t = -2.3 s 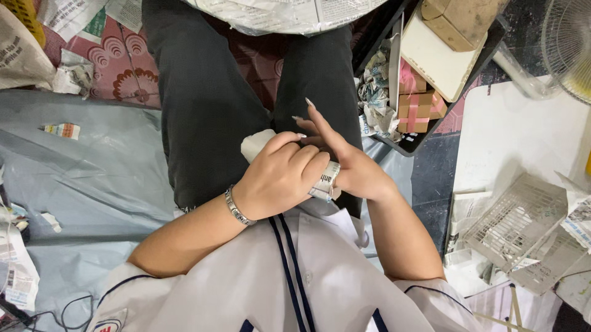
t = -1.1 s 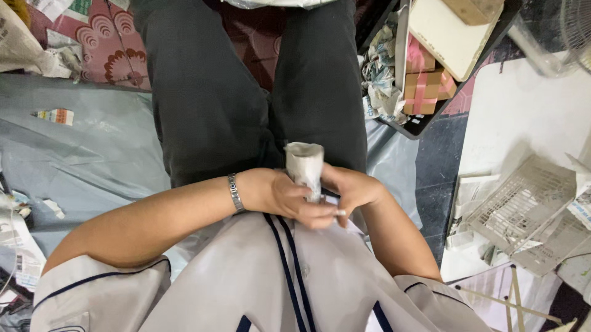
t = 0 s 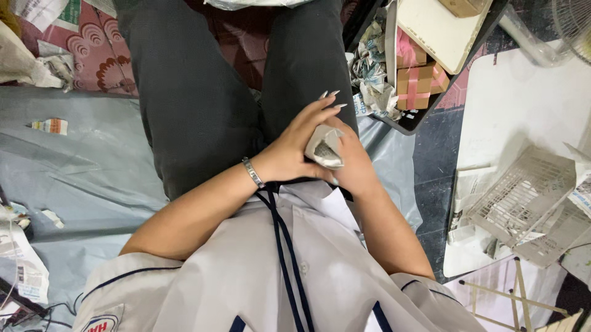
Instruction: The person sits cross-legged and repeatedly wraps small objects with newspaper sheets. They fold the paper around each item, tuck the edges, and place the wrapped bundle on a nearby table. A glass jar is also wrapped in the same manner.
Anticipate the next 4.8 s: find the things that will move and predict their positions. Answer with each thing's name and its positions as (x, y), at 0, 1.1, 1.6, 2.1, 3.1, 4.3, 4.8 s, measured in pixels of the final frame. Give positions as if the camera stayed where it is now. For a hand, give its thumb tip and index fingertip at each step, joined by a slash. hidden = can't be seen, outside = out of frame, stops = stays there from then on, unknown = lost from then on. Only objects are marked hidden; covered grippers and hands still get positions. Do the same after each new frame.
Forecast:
small newspaper-wrapped bundle: (325, 149) (324, 141) (316, 135) (309, 134) (307, 130) (333, 139) (313, 168)
left hand: (331, 180)/(339, 108) (320, 143)/(328, 116) (310, 133)/(322, 110) (308, 132)/(317, 105) (308, 121)/(312, 101) (344, 146)/(345, 117) (309, 135)/(321, 130)
right hand: (312, 154)/(310, 133) (325, 160)/(329, 122) (317, 150)/(336, 108) (312, 147)/(322, 118) (308, 147)/(326, 108) (378, 132)/(372, 95) (291, 198)/(300, 154)

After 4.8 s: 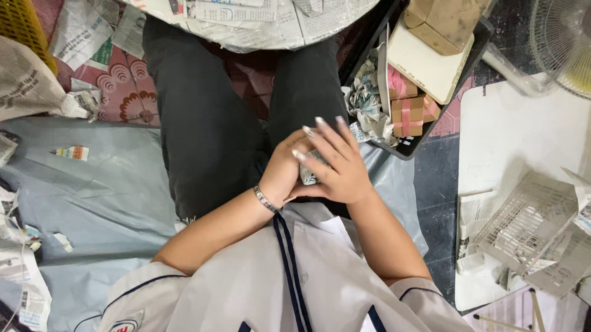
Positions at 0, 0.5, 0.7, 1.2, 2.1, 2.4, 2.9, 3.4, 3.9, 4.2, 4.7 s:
small newspaper-wrapped bundle: (312, 168) (300, 158) (291, 147) (267, 129) outside outside hidden hidden hidden hidden hidden
left hand: (309, 140)/(319, 135) (292, 162)/(303, 120) (309, 163)/(290, 121) (284, 153)/(268, 112) outside outside outside outside unknown
right hand: (293, 196)/(300, 150) (310, 153)/(308, 138) (304, 129)/(291, 120) (286, 107)/(256, 91) (307, 102)/(309, 77) (304, 98)/(307, 75) (301, 102)/(302, 78) (301, 99)/(301, 78) (303, 93)/(303, 73) stops

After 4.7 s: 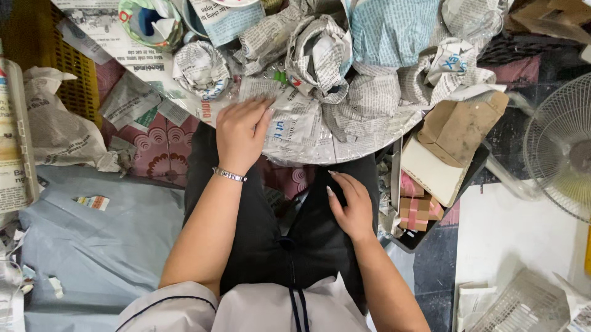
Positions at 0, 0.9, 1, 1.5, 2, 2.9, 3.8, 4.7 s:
newspaper sheet with red SAIGON masthead: hidden hidden hidden hidden (281, 112) (441, 177) (340, 229) (334, 245)
stack of torn newspaper pieces: (282, 115) (285, 109) (274, 110) (280, 95) (246, 83) (287, 116) (271, 105) (271, 105)
left hand: (265, 110)/(266, 102) (269, 130)/(260, 100) (252, 121)/(248, 100) (265, 119)/(262, 94) (237, 118)/(237, 101) (275, 128)/(287, 110) (303, 258)/(307, 252) (300, 228)/(306, 220)
right hand: (330, 192)/(334, 174) (297, 153)/(292, 126) (301, 144)/(304, 116) (306, 131)/(311, 112) (309, 136)/(306, 119) (440, 194)/(437, 180) (388, 219)/(382, 224) (369, 238)/(368, 243)

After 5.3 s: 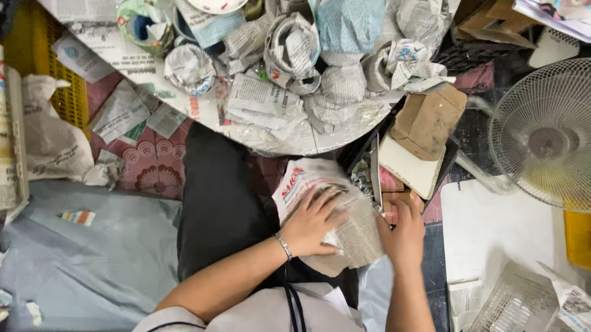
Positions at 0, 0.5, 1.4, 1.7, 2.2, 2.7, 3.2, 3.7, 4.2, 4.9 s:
newspaper sheet with red SAIGON masthead: (328, 214) (305, 206) (311, 203) (313, 203) (308, 189) (316, 193) (311, 202) (311, 196) (316, 201) (305, 189)
small clear glass: hidden hidden (447, 18) (464, 56) (334, 214) (325, 212) (328, 237) (332, 235) hidden hidden
left hand: (335, 251)/(347, 210) (333, 249)/(350, 206) (335, 242)/(351, 212) (334, 243)/(348, 208) (316, 247)/(348, 202) (338, 258)/(352, 211) (300, 268)/(315, 208) (307, 252)/(318, 236) (304, 228)/(313, 223) (306, 250)/(312, 212)
right hand: (374, 219)/(385, 204) (370, 175)/(376, 164) (440, 26)/(443, 25) (464, 78)/(463, 75) (346, 229)/(343, 219) (346, 219)/(340, 211) (343, 248)/(336, 237) (341, 244)/(339, 233) (352, 245)/(361, 236) (331, 216)/(336, 208)

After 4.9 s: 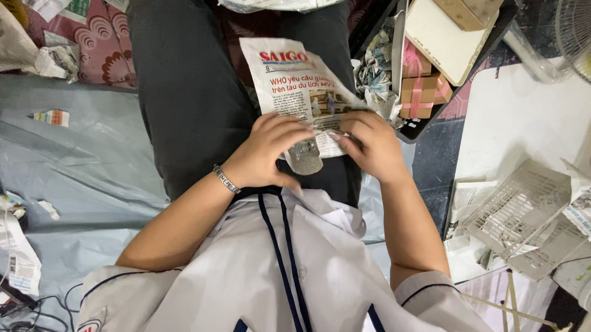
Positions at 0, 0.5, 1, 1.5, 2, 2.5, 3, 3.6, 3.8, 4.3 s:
newspaper sheet with red SAIGON masthead: (303, 103) (315, 125) (322, 110) (327, 126) (328, 129) (327, 128) (323, 127) (322, 121) (325, 125) (313, 145)
left hand: (302, 182)/(311, 135) (307, 147)/(307, 120) (311, 158)/(322, 141) (322, 153)/(322, 137) (316, 156)/(324, 140) (316, 165)/(328, 134) (311, 151)/(315, 129) (310, 133)/(311, 118) (313, 145)/(317, 111) (310, 138)/(317, 124)
right hand: (336, 140)/(343, 129) (335, 145)/(338, 134) (338, 136)/(345, 120) (330, 164)/(339, 140) (341, 156)/(344, 134) (334, 154)/(333, 132) (334, 154)/(334, 135) (331, 148)/(333, 119) (332, 141)/(334, 114) (329, 138)/(337, 126)

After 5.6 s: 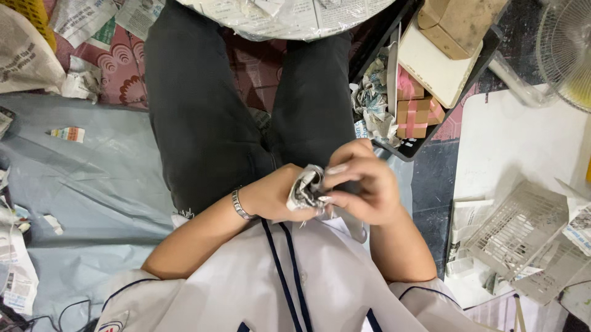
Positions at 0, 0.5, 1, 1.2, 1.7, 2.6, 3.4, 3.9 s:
newspaper sheet with red SAIGON masthead: (306, 188) (314, 207) (303, 181) (309, 185) (303, 190) (296, 160) (300, 145) (311, 151)
left hand: (319, 212)/(324, 203) (309, 235)/(323, 228) (310, 189)/(306, 176) (314, 185)/(304, 176) (313, 193)/(310, 179) (302, 162)/(295, 159) (320, 171)/(347, 164) (330, 196)/(311, 131)
right hand: (323, 201)/(333, 170) (324, 213)/(305, 210) (317, 188)/(303, 158) (312, 188)/(297, 153) (307, 210)/(287, 161) (295, 160)/(313, 109) (297, 181)/(286, 166) (301, 169)/(303, 156)

